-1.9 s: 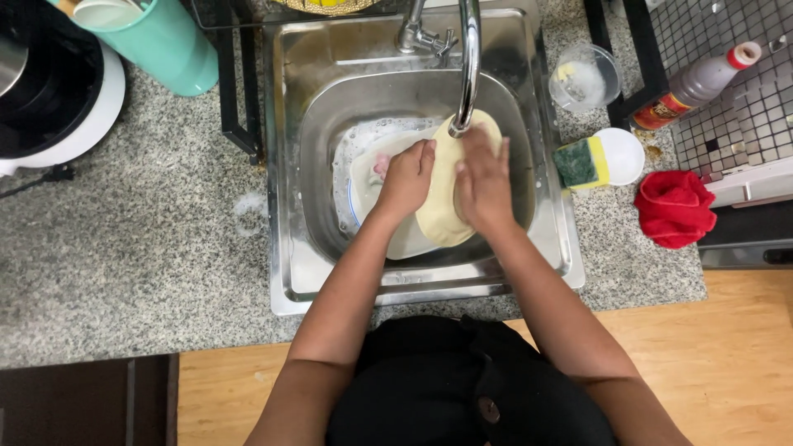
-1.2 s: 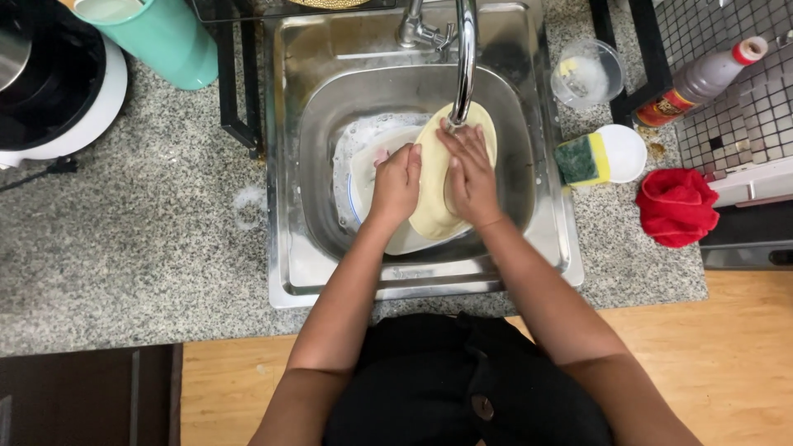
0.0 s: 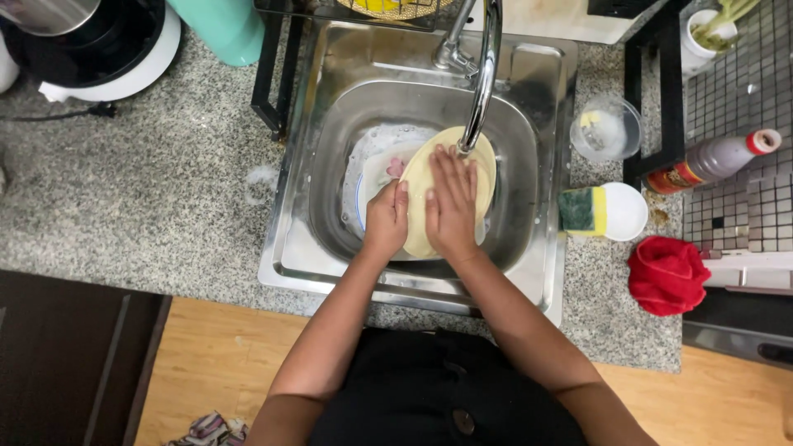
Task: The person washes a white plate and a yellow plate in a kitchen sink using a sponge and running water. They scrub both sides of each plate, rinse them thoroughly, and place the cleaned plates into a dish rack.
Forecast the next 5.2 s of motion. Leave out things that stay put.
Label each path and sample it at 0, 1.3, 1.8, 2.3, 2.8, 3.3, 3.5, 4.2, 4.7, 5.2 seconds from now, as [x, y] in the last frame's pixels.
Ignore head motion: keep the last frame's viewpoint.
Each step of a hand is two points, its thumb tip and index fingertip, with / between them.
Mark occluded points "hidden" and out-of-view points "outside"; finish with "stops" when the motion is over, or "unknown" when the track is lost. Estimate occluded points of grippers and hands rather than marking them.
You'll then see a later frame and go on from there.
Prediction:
pale yellow plate: [446, 192] [428, 182] [421, 176] [399, 175] [405, 190] [408, 199] [404, 193] [414, 191] [409, 197] [395, 171]
left hand: [404, 184]/[409, 189] [390, 178]/[395, 181] [357, 161]/[382, 166] [335, 162]/[364, 175] [345, 170]/[364, 185] [369, 170]/[375, 177] [351, 157]/[366, 165] [354, 163]/[363, 164] [361, 159]/[370, 172] [324, 161]/[347, 161]
right hand: [440, 187]/[440, 153] [451, 181]/[457, 149] [414, 175]/[431, 150] [420, 186]/[414, 155] [472, 168]/[463, 159] [453, 159]/[449, 155] [449, 156]/[446, 150] [465, 158]/[455, 154] [449, 168]/[444, 174] [457, 181]/[447, 177]

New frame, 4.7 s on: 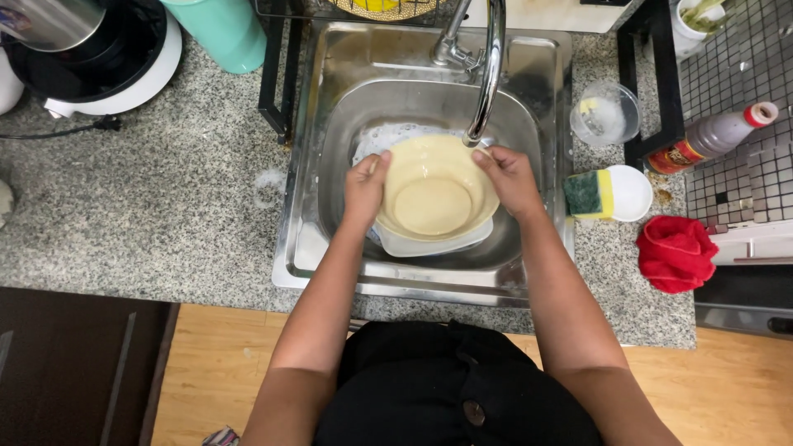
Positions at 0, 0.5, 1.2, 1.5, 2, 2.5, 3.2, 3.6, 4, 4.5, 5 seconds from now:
pale yellow plate: [435, 188] [418, 165] [416, 173] [410, 153] [396, 141] [401, 130] [414, 156] [412, 143] [451, 153] [458, 155] [391, 150]
left hand: [386, 154]/[395, 166] [348, 159]/[369, 159] [352, 164]/[374, 170] [347, 163]/[372, 165] [342, 171]/[366, 161] [353, 164]/[377, 163] [355, 178]/[376, 170] [358, 180]/[375, 172] [387, 174]/[407, 171] [398, 167]/[410, 162] [358, 142]/[357, 142]
right hand: [474, 157]/[468, 163] [481, 170]/[470, 167] [479, 154]/[465, 151] [459, 179]/[450, 165] [435, 178]/[427, 164] [432, 176]/[429, 161] [476, 147]/[462, 145] [470, 168]/[463, 159] [501, 188]/[493, 176] [508, 192]/[497, 178] [447, 193]/[455, 163]

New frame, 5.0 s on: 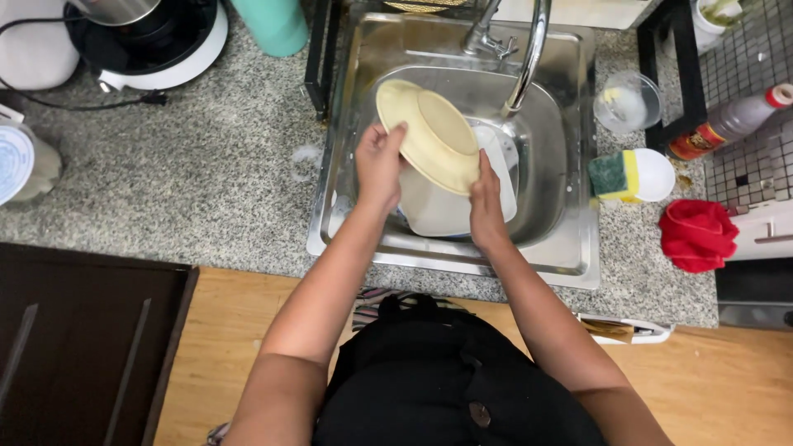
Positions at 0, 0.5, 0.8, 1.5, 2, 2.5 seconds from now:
pale yellow plate: [430, 136] [437, 141] [452, 134] [482, 144] [491, 147] [499, 159]
left hand: [401, 126]/[399, 126] [409, 98]/[416, 118] [416, 92]/[406, 82] [448, 106]/[441, 73] [452, 104]/[451, 72] [451, 117]/[455, 72]
right hand: [482, 177]/[486, 153] [459, 188]/[471, 146] [474, 186]/[489, 147] [491, 192]/[515, 154] [500, 203]/[523, 151] [531, 169]/[536, 138]

